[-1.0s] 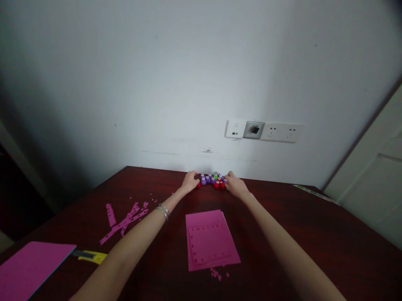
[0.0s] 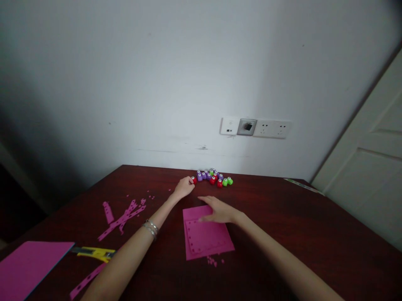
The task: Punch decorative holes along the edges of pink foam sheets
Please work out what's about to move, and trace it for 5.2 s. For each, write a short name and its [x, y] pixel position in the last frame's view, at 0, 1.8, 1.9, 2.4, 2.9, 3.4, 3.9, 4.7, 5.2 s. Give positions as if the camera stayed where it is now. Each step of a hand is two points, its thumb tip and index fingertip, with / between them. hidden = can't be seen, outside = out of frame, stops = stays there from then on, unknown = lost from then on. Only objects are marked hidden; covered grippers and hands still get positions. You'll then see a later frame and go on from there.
pink foam sheet with punched edges: [207, 236] [214, 248] [215, 248] [208, 250] [214, 248] [214, 245] [215, 249] [218, 216] [220, 218]
plain pink foam square: [199, 215] [218, 228] [219, 228] [207, 226] [214, 225] [214, 224] [215, 225] [220, 199] [222, 201]
left hand: [192, 187]/[193, 186] [205, 266]/[212, 234] [205, 267]/[212, 235] [197, 244]/[196, 229] [197, 241]/[194, 230] [198, 216]/[197, 212] [202, 238]/[202, 215] [209, 206]/[210, 195] [212, 211]/[212, 201]
right hand: [203, 219]/[199, 197] outside outside [210, 240]/[208, 240] [227, 239]/[224, 234] [240, 225]/[235, 219] [224, 246]/[227, 209] [228, 215]/[227, 208] [229, 217]/[229, 208]

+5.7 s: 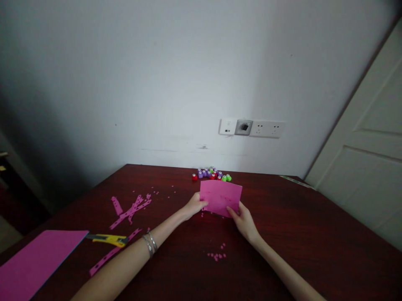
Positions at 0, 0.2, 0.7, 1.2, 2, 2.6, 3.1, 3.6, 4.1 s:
pink foam sheet with punched edges: [219, 206] [221, 204] [219, 207] [217, 228] [214, 225] [203, 233] [203, 233] [203, 233] [215, 225]
plain pink foam square: [221, 191] [223, 190] [221, 191] [217, 211] [214, 211] [212, 214] stops
yellow utility knife: [108, 239] [108, 239] [108, 239] [108, 239] [108, 239] [108, 239] [105, 238] [171, 230] [237, 221]
left hand: [207, 205]/[209, 202] [208, 205]/[210, 202] [206, 206]/[207, 196] [205, 225]/[206, 201] [204, 228]/[203, 214] [221, 212]/[227, 207] [276, 287]/[285, 273] [204, 189]/[210, 183] [207, 222]/[206, 209]
right hand: [228, 206]/[227, 199] [229, 205]/[228, 201] [228, 208]/[228, 202] [230, 226]/[234, 202] [229, 227]/[226, 225] unknown

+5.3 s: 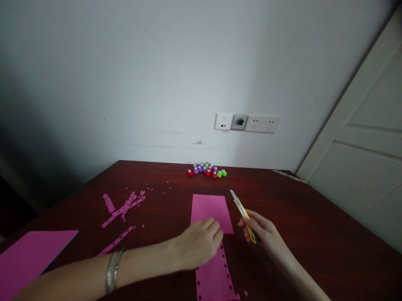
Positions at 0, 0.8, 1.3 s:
yellow utility knife: [244, 216] [240, 245] [238, 265]
left hand: [219, 245]/[219, 239] [214, 291]/[220, 257] [214, 291]/[219, 249]

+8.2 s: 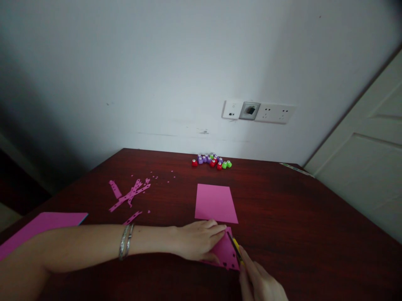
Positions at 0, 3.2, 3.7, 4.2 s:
pink foam sheet with punched edges: [223, 249] [216, 255] [217, 255] [216, 245]
left hand: [221, 265]/[229, 232] [221, 255]/[232, 237] [220, 254]/[233, 238] [218, 281]/[222, 256]

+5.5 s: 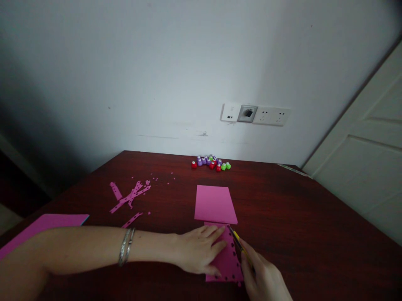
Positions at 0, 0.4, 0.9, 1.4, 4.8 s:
yellow utility knife: [239, 241] [238, 240] [235, 238] [233, 238] [279, 255]
left hand: [222, 278]/[226, 243] [222, 280]/[226, 239] [222, 279]/[226, 237] [221, 279]/[228, 234] [235, 235]/[237, 229]
right hand: [245, 258]/[235, 239] [246, 256]/[236, 239] [243, 255]/[232, 235] [243, 260]/[232, 240] [280, 264]/[273, 246]

